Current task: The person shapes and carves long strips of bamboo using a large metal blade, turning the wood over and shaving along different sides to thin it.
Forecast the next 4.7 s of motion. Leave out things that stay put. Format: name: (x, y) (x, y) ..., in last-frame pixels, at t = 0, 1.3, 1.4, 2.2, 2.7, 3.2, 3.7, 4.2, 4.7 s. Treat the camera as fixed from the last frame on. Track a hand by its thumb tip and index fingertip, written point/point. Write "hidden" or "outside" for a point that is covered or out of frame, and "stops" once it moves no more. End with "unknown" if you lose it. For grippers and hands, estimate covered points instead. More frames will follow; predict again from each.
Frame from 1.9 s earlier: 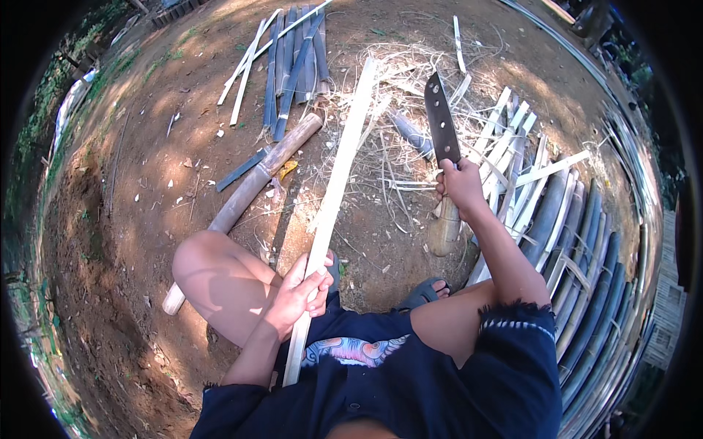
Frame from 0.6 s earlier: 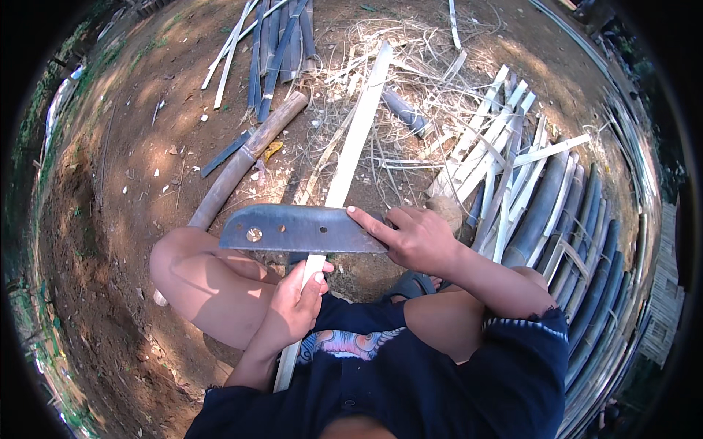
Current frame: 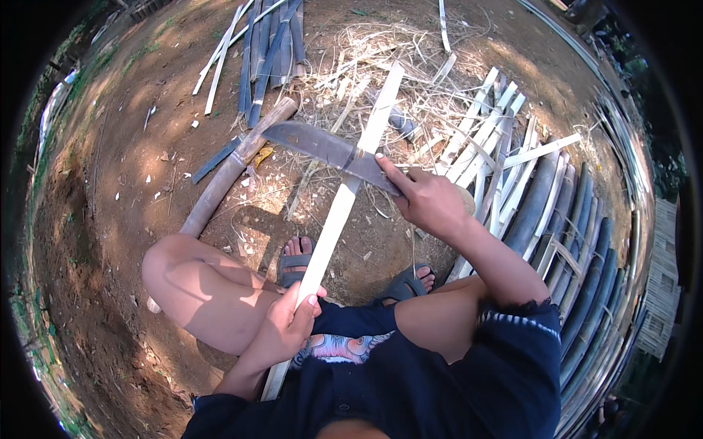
large metal knife with holes and wooden handle: (354, 160) (412, 121) (380, 132) (355, 156) (326, 188) (369, 160) (397, 148) (330, 216) (321, 248)
long bamboo strip, pale inside and dark outside: (337, 217) (284, 209) (275, 205) (321, 216) (299, 223) (321, 229) (291, 226) (318, 195) (317, 214)
left hand: (315, 299)/(324, 295) (266, 283)/(287, 285) (260, 265)/(282, 266) (301, 277)/(312, 287) (284, 296)/(292, 305) (283, 335)/(291, 345) (282, 288)/(293, 295) (305, 274)/(313, 282) (305, 276)/(313, 284)
right hand: (398, 193)/(378, 159) (422, 153)/(420, 130) (395, 172)/(391, 142) (400, 180)/(374, 147) (384, 203)/(353, 178) (413, 165)/(391, 145) (398, 174)/(402, 183) (385, 222)/(351, 194) (380, 228)/(344, 203)

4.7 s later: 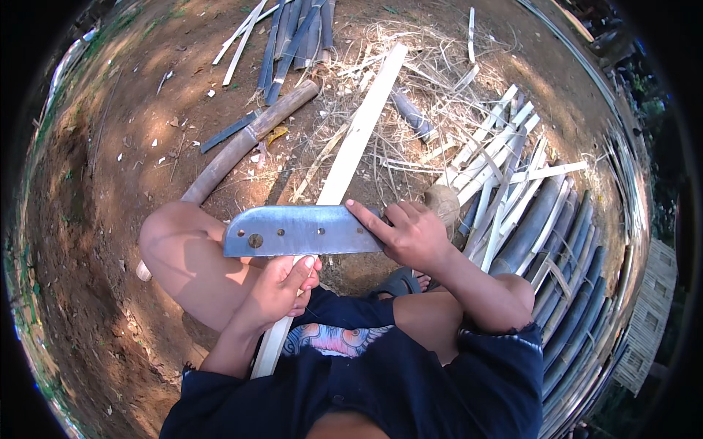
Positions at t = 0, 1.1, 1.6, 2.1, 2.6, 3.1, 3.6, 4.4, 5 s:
large metal knife with holes and wooden handle: (330, 230) (336, 187) (358, 172) (350, 178) (353, 167) (410, 122) (361, 160) (442, 91) (492, 103)
long bamboo strip, pale inside and dark outside: (332, 195) (313, 205) (322, 193) (324, 207) (330, 196) (337, 198) (333, 201) (352, 174) (357, 184)
left hand: (312, 256)/(318, 266) (306, 242)/(311, 253) (309, 240)/(316, 249) (313, 256)/(317, 265) (312, 259)/(320, 265) (296, 292)/(301, 298) (294, 300)/(300, 304) (300, 256)/(299, 264) (290, 265)/(284, 272)
right hand: (389, 220)/(360, 189) (394, 214)/(367, 177) (409, 197)/(391, 159) (408, 185)/(389, 153) (400, 200)/(389, 169) (439, 150)/(438, 122) (418, 174)/(408, 142) (462, 140)/(468, 117) (502, 137)/(509, 118)

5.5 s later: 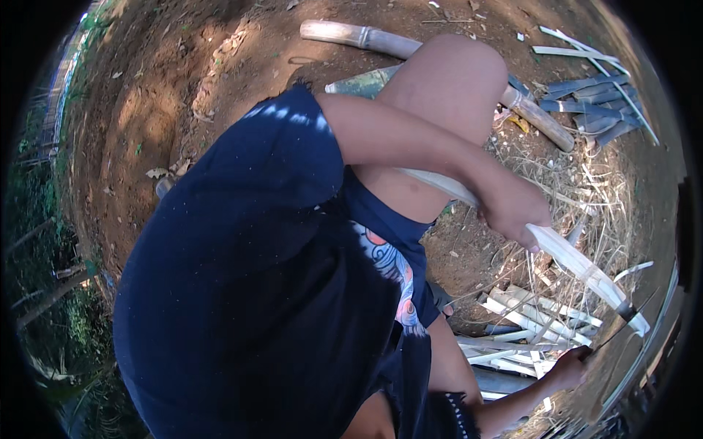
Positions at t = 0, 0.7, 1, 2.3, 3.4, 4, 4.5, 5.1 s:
large metal knife with holes and wooden handle: (610, 334) (575, 259) (593, 282) (602, 274) (565, 245) (579, 263) (608, 294) (609, 326)
long bamboo strip, pale inside and dark outside: (555, 244) (516, 234) (523, 260) (587, 218) (540, 235) (561, 254) (544, 238) (559, 258)
left hand: (527, 252)/(512, 236) (484, 240)/(456, 238) (431, 262)/(412, 262) (577, 209)/(561, 220) (520, 248)/(524, 230) (509, 257)/(527, 243) (444, 233)/(464, 217) (505, 266)/(510, 256)
right hand: (588, 345)/(595, 344) (552, 309)/(576, 293) (569, 311)/(583, 307) (580, 286)/(568, 286) (549, 295)/(573, 289) (557, 305)/(579, 300) (584, 321)/(593, 325) (584, 332)/(579, 333)

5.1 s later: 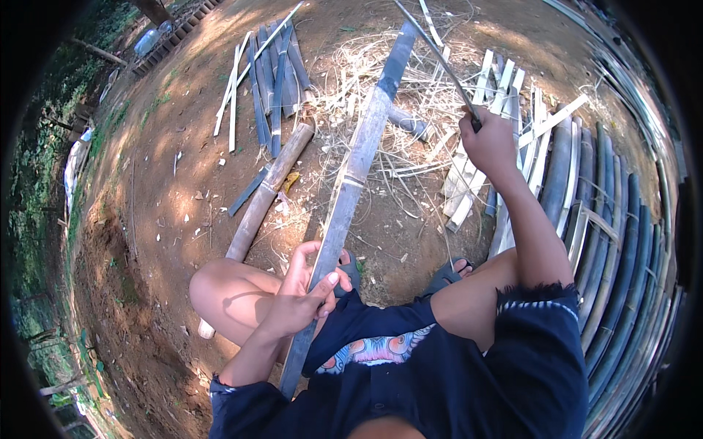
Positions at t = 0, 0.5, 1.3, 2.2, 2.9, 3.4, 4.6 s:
large metal knife with holes and wooden handle: (455, 79) (377, 172) (382, 155) (485, 104) (363, 192) (370, 164) (390, 126)
long bamboo strip, pale inside and dark outside: (346, 203) (363, 223) (344, 238) (349, 217) (336, 216) (345, 213) (345, 235)
left hand: (335, 274)/(336, 260) (365, 263)/(369, 255) (331, 298)/(333, 276) (318, 320)/(320, 297) (337, 265)/(326, 227) (337, 281)/(330, 243) (316, 329)/(312, 290)
right hand: (465, 119)/(469, 123) (425, 199)/(422, 174) (432, 180)/(424, 155) (486, 121)/(494, 129) (419, 197)/(412, 177) (425, 186)/(419, 163) (435, 145)/(435, 137)

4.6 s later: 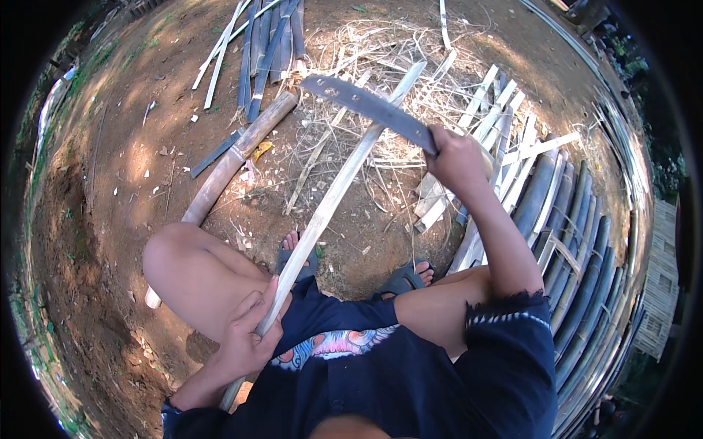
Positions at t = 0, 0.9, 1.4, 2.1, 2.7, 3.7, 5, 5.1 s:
large metal knife with holes and wooden handle: (389, 115) (423, 119) (444, 122) (438, 130) (316, 221) (355, 160) (342, 188) (355, 161)
long bamboo strip, pale inside and dark outside: (320, 222) (379, 234) (389, 222) (355, 187) (328, 183) (325, 197) (320, 211) (323, 199)
left hand: (274, 320)/(276, 277) (354, 301)/(347, 246) (183, 189)/(150, 140) (325, 224)/(344, 223) (312, 220)/(323, 229) (324, 229)/(332, 227) stops
right hand: (431, 147)/(433, 139) (415, 130)/(404, 137) (431, 138)/(420, 141) (428, 119)/(421, 137) (370, 236)/(336, 216) (398, 192)/(379, 154) (398, 209)/(377, 171) (404, 195)/(390, 155)

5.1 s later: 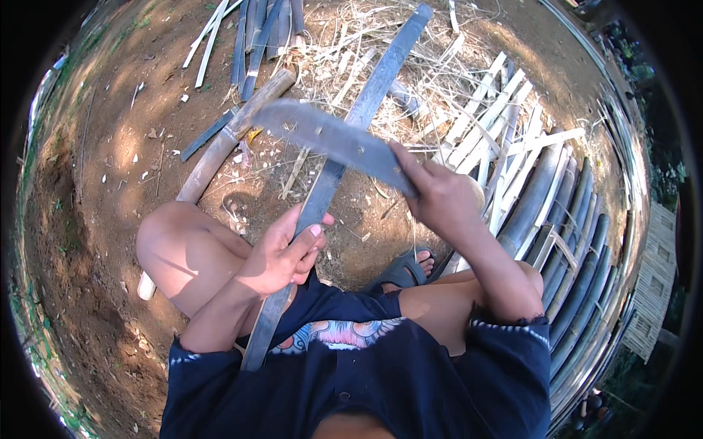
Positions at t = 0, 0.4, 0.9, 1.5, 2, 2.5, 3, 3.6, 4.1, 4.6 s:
large metal knife with holes and wooden handle: (357, 148) (363, 141) (374, 122) (356, 155) (384, 109) (411, 108) (360, 184) (371, 186) (369, 165) (341, 195)
long bamboo strip, pale inside and dark outside: (323, 191) (322, 187) (324, 186) (329, 184) (332, 188) (342, 199) (336, 219) (344, 204) (343, 203) (319, 220)
left hand: (322, 230)/(330, 226) (319, 225)/(328, 220) (313, 223)/(328, 227) (328, 223)/(338, 219) (328, 228)/(335, 224) (327, 245)/(335, 238) (330, 241)/(334, 246) (354, 202)/(360, 213) (335, 243)/(336, 257) (310, 280)/(308, 290)
right hand: (409, 186)/(397, 143) (411, 187)/(401, 144) (408, 179)/(405, 131) (415, 199)/(393, 155) (420, 162)/(410, 113) (436, 147)/(433, 125) (383, 206)/(384, 202) (393, 208)/(386, 194) (403, 199)/(380, 167) (400, 203)/(380, 169)

